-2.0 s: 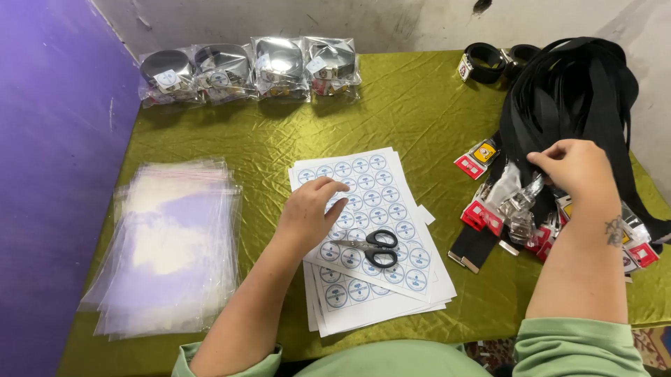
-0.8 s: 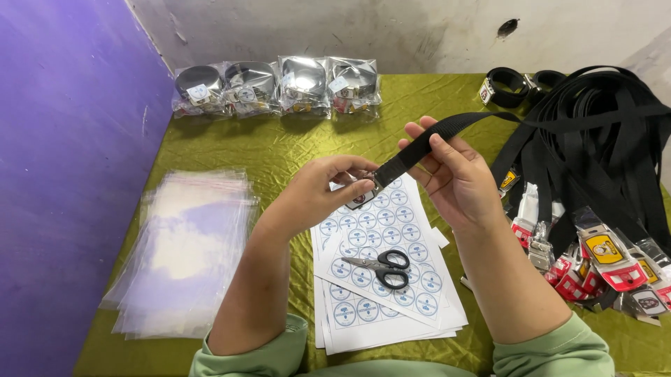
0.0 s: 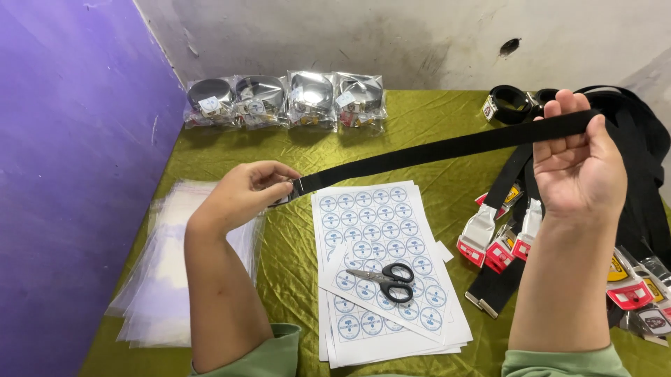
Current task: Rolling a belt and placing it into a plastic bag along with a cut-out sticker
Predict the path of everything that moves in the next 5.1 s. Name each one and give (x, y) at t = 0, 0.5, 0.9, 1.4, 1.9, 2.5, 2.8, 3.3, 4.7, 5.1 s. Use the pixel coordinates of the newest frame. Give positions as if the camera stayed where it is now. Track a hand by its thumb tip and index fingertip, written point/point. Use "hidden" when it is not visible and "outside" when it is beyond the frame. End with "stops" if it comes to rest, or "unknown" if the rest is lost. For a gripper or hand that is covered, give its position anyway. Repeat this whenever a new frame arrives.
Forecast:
black belt with metal buckle: (472, 143) (421, 175) (394, 183) (381, 194) (369, 200) (399, 197) (408, 203) (396, 211) (395, 186) (397, 190)
left hand: (290, 186)/(301, 180) (331, 208)/(335, 205) (365, 165)/(389, 181) (364, 169)/(375, 159) (372, 193)/(385, 179) (383, 223)/(382, 203) (405, 229)/(405, 200) (406, 214)/(409, 179) (394, 202)/(387, 189) (392, 191)/(386, 166)
right hand: (598, 119)/(575, 100) (435, 178)/(413, 157) (373, 210)/(363, 201) (352, 262)/(352, 255) (392, 206)/(392, 184) (449, 163)/(435, 156) (433, 165)/(421, 162) (396, 180)/(381, 170) (402, 197)/(404, 182) (404, 199)/(405, 171)

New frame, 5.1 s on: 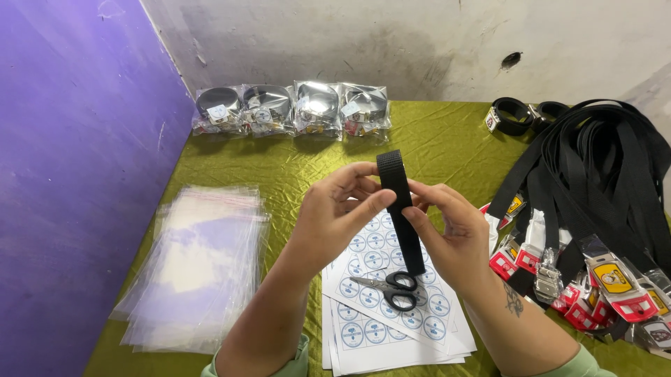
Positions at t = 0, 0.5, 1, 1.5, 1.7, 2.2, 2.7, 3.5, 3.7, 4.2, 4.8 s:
black belt with metal buckle: (398, 199) (387, 195) (405, 198) (395, 234) (390, 226) (405, 182) (413, 169) (392, 195) (403, 201) (407, 189) (393, 203)
left hand: (394, 200)/(388, 176) (367, 177)/(349, 162) (397, 211)/(395, 205) (387, 231)/(397, 228) (382, 210)/(403, 195) (399, 196)/(393, 157) (408, 187)/(401, 159) (394, 207)/(376, 188) (399, 221)/(386, 201) (392, 217)/(391, 178) (385, 220)/(389, 191)
right hand: (405, 208)/(407, 181) (396, 215)/(400, 202) (406, 206)/(408, 194) (418, 228)/(411, 183) (416, 223)/(411, 189) (438, 191)/(437, 166) (429, 184)/(429, 165) (411, 203)/(422, 159) (414, 212)/(409, 179) (433, 197)/(433, 167) (412, 211)/(407, 170)

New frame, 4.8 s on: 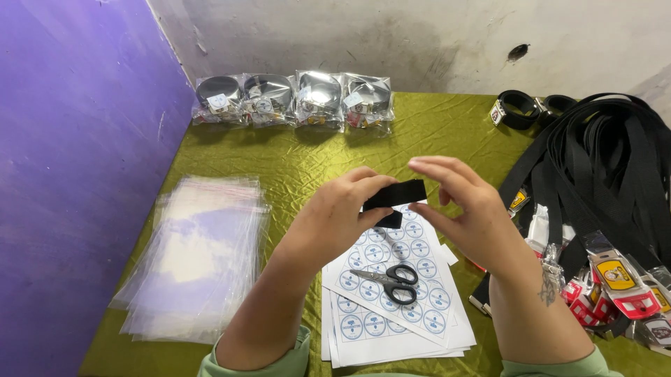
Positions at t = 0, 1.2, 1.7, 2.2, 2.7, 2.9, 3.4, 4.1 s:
black belt with metal buckle: (396, 196) (391, 183) (394, 184) (390, 176) (390, 172) (391, 177) (391, 180) (412, 169)
left hand: (388, 213)/(393, 183) (381, 199)/(385, 169) (389, 205)/(389, 170) (393, 178)/(382, 158) (381, 184)/(379, 152) (388, 193)/(387, 162) (388, 198)/(387, 163) (406, 207)/(403, 164)
right hand: (416, 204)/(411, 162) (412, 196)/(421, 152) (411, 194)/(411, 166) (414, 183)/(413, 160) (417, 179)/(414, 158) (410, 186)/(417, 148) (414, 184)/(410, 159) (440, 164)/(428, 154)

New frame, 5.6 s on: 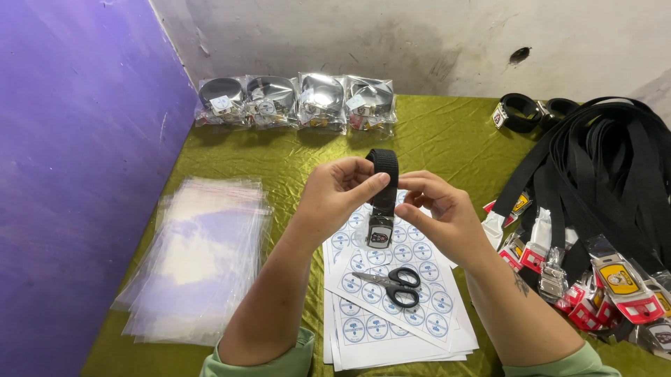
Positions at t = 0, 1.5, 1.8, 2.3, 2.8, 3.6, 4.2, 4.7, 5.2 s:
black belt with metal buckle: (383, 188) (381, 173) (388, 191) (391, 210) (403, 219) stops
cut-out round logo sticker: hidden hidden hidden hidden hidden hidden hidden (364, 255) (353, 219)
left hand: (387, 177)/(384, 177) (373, 197)/(381, 167) (378, 212)/(384, 177) (347, 203)/(349, 175) (355, 240)/(355, 223) (359, 239)/(360, 229) (373, 263)/(369, 241) (370, 261)/(372, 247) (352, 226)/(350, 219)
right hand: (394, 208)/(389, 187) (426, 173)/(433, 154) (394, 214)/(390, 185) (400, 225)/(395, 204) (402, 242)/(398, 220) (402, 247)/(400, 213) (415, 244)/(411, 227) (414, 245)/(411, 226) (402, 286)/(405, 279)

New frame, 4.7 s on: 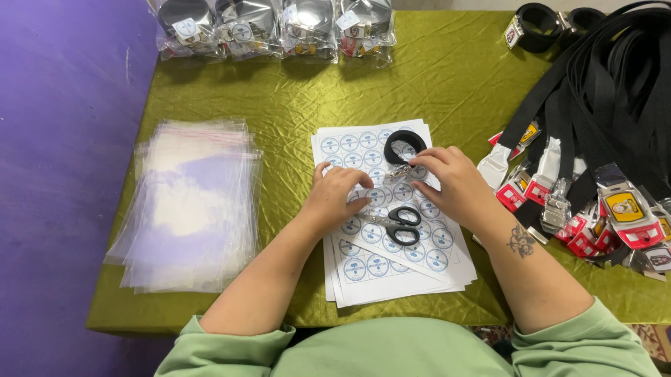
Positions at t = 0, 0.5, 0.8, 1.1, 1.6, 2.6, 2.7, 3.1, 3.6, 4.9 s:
black-handled scissors: (392, 223) (389, 222) (387, 222) (387, 215) (388, 202) (384, 213) (384, 215) (385, 212) stops
cut-out round logo sticker: (362, 196) (349, 158) (338, 158) (334, 153) (334, 150) (349, 171) (350, 173) (357, 176) stops
left hand: (368, 201)/(370, 187) (349, 165)/(346, 158) (348, 162)/(340, 158) (339, 155)/(336, 154) (338, 152)/(335, 153) (355, 169)/(353, 169) (356, 170)/(353, 170) (363, 175)/(359, 175) (365, 180)/(361, 181) (367, 180)/(362, 181)
right hand: (414, 182)/(412, 163) (402, 225)/(405, 218) (403, 233)/(405, 220) (403, 224)/(402, 211) (383, 221)/(381, 214) (376, 233)/(374, 225) (375, 235)/(373, 225) (376, 230)/(376, 224) stops

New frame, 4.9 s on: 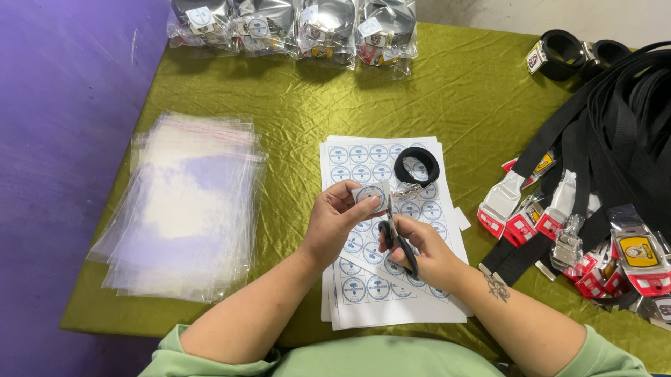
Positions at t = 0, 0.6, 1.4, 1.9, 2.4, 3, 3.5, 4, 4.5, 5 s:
black-handled scissors: (395, 234) (393, 230) (389, 228) (390, 227) (390, 224) (405, 213) (407, 245) stops
cut-out round logo sticker: (370, 198) (369, 196) (365, 199) (367, 201) (369, 201) (352, 185) (364, 209) stops
clear plastic bag: (193, 201) (193, 201) (193, 201) (193, 201) (193, 201) (193, 201) (193, 201) (193, 201) (192, 193) (326, 166)
left hand: (377, 200)/(372, 200) (375, 199)/(369, 198) (376, 193)/(372, 192) (377, 196)/(372, 196) (381, 196)/(375, 196) (360, 180)/(350, 182) (373, 209)/(373, 194) (219, 152)/(179, 134) (218, 155)/(202, 136) (358, 196)/(375, 168)
right hand: (386, 253)/(382, 244) (382, 246)/(383, 246) (380, 246)/(386, 247) (379, 245)/(387, 247) (381, 239)/(384, 243) (402, 233)/(408, 226) (422, 260)/(422, 241) (416, 253)/(423, 242) (423, 205)/(423, 176) (420, 193)/(422, 175)

